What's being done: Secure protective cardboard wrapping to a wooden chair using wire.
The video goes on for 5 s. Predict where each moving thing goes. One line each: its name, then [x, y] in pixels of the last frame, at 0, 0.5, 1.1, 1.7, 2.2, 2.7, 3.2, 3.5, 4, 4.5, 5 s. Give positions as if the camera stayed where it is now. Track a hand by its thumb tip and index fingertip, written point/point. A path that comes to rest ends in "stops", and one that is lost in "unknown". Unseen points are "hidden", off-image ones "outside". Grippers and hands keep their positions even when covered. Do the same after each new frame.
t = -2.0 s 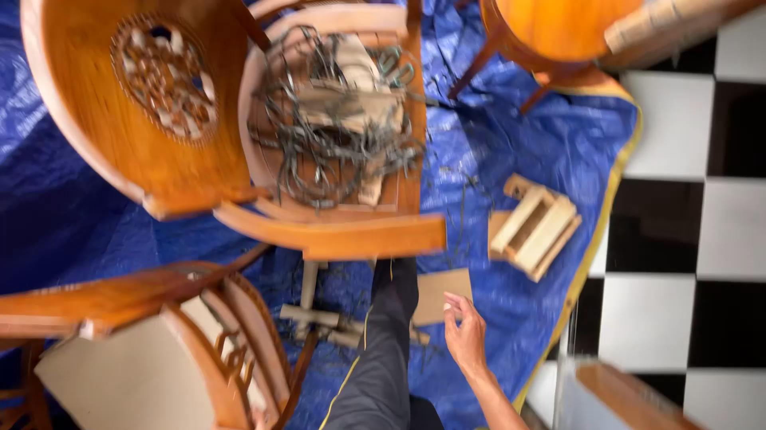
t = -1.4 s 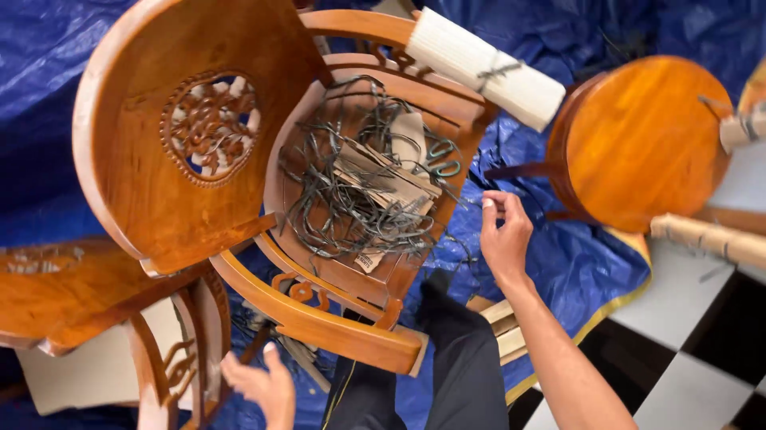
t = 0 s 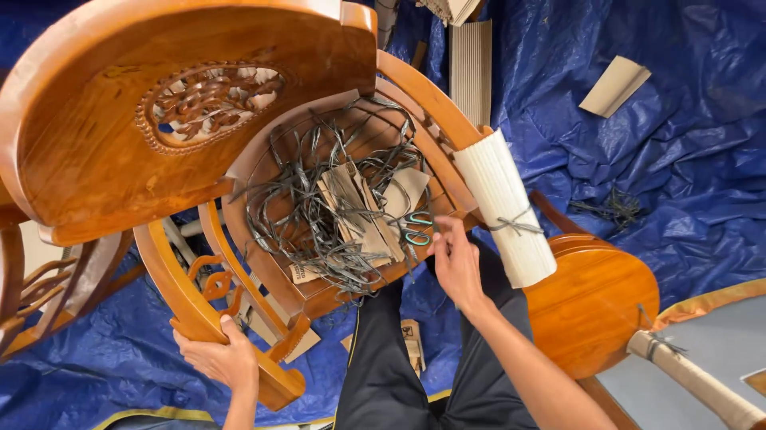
rolled corrugated cardboard sleeve: [505, 209] [514, 222] [523, 200] [538, 205] [542, 220] [554, 239] [572, 278] stops
dark gray tie strip: [436, 231] [571, 183] [529, 103] [548, 177] [551, 173] [553, 172] [520, 167] [524, 172] [505, 169] [505, 188] [492, 189]
left hand: [227, 319]/[173, 333] [474, 218]/[461, 206] [512, 181]/[480, 177] [499, 162]/[474, 153] [497, 167]/[479, 150] [470, 177]/[493, 159] [443, 195]/[439, 184] [450, 208]/[435, 203] [492, 191]/[480, 189] [521, 201]/[515, 202] [495, 200]/[490, 195]
right hand: [440, 235]/[439, 225] [567, 187]/[553, 184] [549, 98]/[546, 91] [517, 140]/[510, 158] [509, 123]/[500, 157] [506, 130]/[494, 162] [514, 156]/[510, 168] [533, 157]/[516, 157] [518, 172]/[509, 162] [500, 184]/[489, 175] [490, 191]/[483, 183]

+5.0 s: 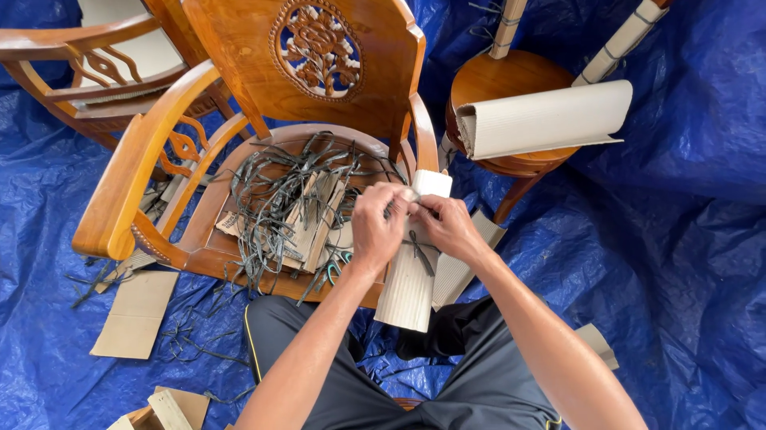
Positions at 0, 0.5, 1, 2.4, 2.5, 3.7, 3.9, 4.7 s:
left hand: [409, 195]/[409, 198] [406, 216]/[408, 209] [401, 201]/[398, 221] [385, 182]/[395, 192] [385, 181]/[394, 193] [411, 196]/[415, 204] [404, 195]/[413, 203] [389, 188]/[397, 201]
right hand: [411, 208]/[411, 210] [410, 210]/[410, 212] [413, 204]/[419, 199] [442, 209]/[448, 215] [442, 210]/[448, 216] [417, 204]/[423, 202] stops

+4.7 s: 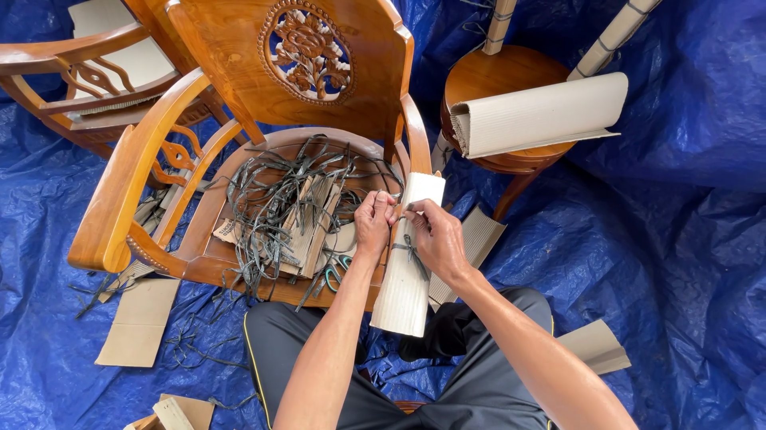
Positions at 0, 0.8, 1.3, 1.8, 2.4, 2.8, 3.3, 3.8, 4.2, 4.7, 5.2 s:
dark gray tie strip: [402, 211] [401, 213] [408, 199] [400, 204] [403, 199] [402, 196] [404, 200] stops
left hand: [383, 194]/[392, 207] [377, 212]/[388, 220] [412, 191]/[411, 189] [395, 214]/[393, 211] [401, 209]/[397, 202] [396, 202]/[398, 203] [401, 207]/[396, 206] [400, 206]/[396, 202] [400, 211]/[395, 208] [406, 214]/[400, 214] [404, 219]/[399, 219]
right hand: [412, 213]/[416, 213] [408, 206]/[411, 213] [404, 207]/[407, 210] [401, 204]/[401, 207] [402, 201]/[408, 203] [403, 199]/[410, 202] [403, 196]/[412, 196] [406, 209]/[404, 201] [411, 201]/[415, 204] [402, 199]/[415, 211] [408, 195]/[417, 200]

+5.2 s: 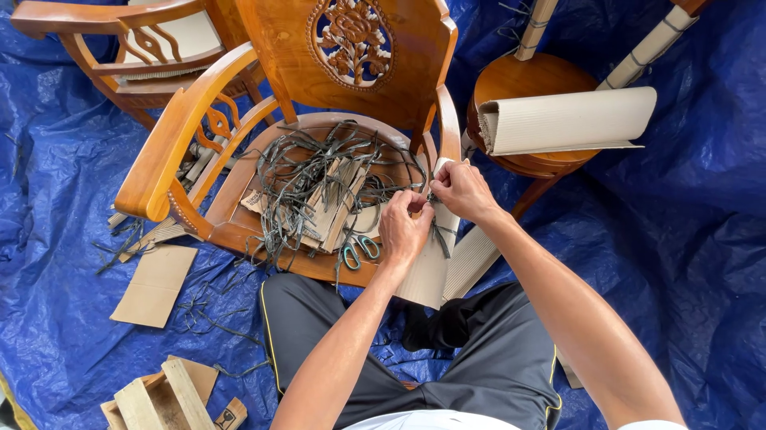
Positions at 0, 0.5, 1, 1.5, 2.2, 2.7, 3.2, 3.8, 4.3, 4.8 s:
rolled corrugated cardboard sleeve: [433, 234] [433, 234] [433, 234] [433, 234] [433, 234] [433, 234] [448, 216] [445, 221] [440, 220] [446, 224]
dark gray tie strip: hidden hidden hidden hidden [386, 181] [435, 240] [464, 271] [459, 260] [450, 264] [447, 255]
left hand: [429, 205]/[424, 205] [426, 209]/[421, 210] [335, 233]/[335, 228] [361, 242]/[357, 228] [362, 202]/[360, 184] [417, 251]/[416, 229] [449, 268]/[412, 219] [412, 231]/[426, 233] [411, 224]/[434, 235] [416, 237]/[428, 242]
right hand: [434, 184]/[442, 189] [437, 174]/[443, 178] [433, 185]/[438, 183] [419, 189]/[422, 189] [425, 182]/[425, 176] [453, 244]/[449, 239] [469, 269]/[467, 266] [450, 252]/[445, 245] [451, 259]/[449, 247] [453, 250]/[448, 244]

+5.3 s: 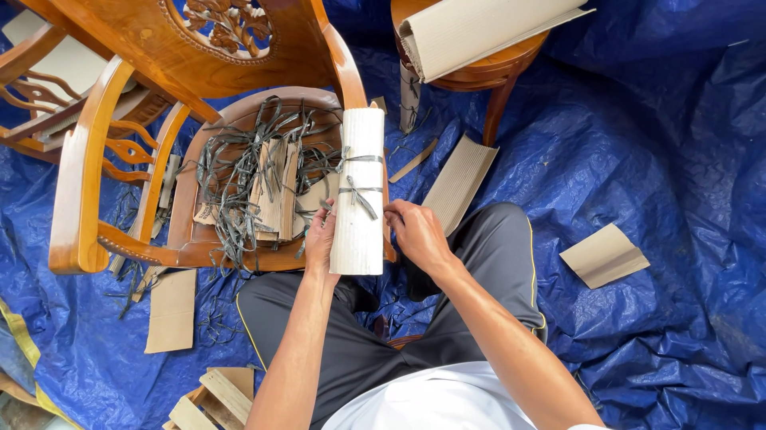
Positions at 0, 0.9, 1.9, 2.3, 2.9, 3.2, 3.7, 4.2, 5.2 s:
dark gray tie strip: [383, 215] [384, 261] [354, 223] [321, 234] [327, 222] [333, 223] [336, 236] [337, 241] [342, 234]
left hand: [334, 210]/[337, 205] [352, 260]/[368, 259] [321, 229]/[318, 221] [321, 239]/[316, 229] [316, 236]/[311, 219] [330, 244]/[329, 230] [334, 240]/[335, 234] [331, 230]/[339, 246] [327, 216]/[335, 219]
right hand: [388, 212]/[385, 207] [381, 259]/[375, 261] [375, 224]/[366, 218] [335, 221]/[332, 213] [333, 232]/[329, 228] [326, 229]/[331, 232] [324, 245]/[323, 244] [352, 248]/[329, 239] [351, 247]/[353, 240]

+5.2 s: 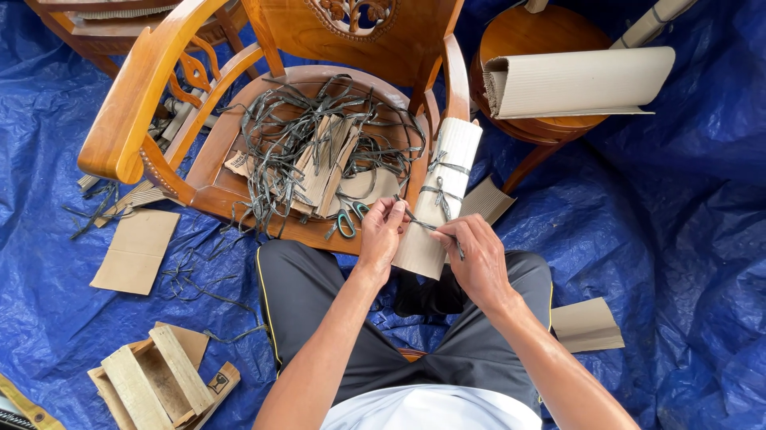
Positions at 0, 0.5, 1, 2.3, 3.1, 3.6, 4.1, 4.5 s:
dark gray tie strip: [421, 223] [422, 226] [408, 212] [416, 223] [419, 218] [422, 220] [428, 222] [428, 222]
left hand: [403, 203]/[408, 208] [400, 196]/[401, 200] [408, 211]/[405, 212] [418, 223]/[417, 199] [416, 214]/[423, 207] [409, 209]/[410, 208] [421, 192]/[423, 177] [425, 193]/[424, 184]
right hand: [436, 236]/[444, 230] [437, 239]/[443, 233] [415, 208]/[420, 208] [418, 221]/[422, 221] [426, 226]/[429, 216] [434, 232]/[440, 226] [456, 190]/[460, 185] [444, 185]/[451, 183]

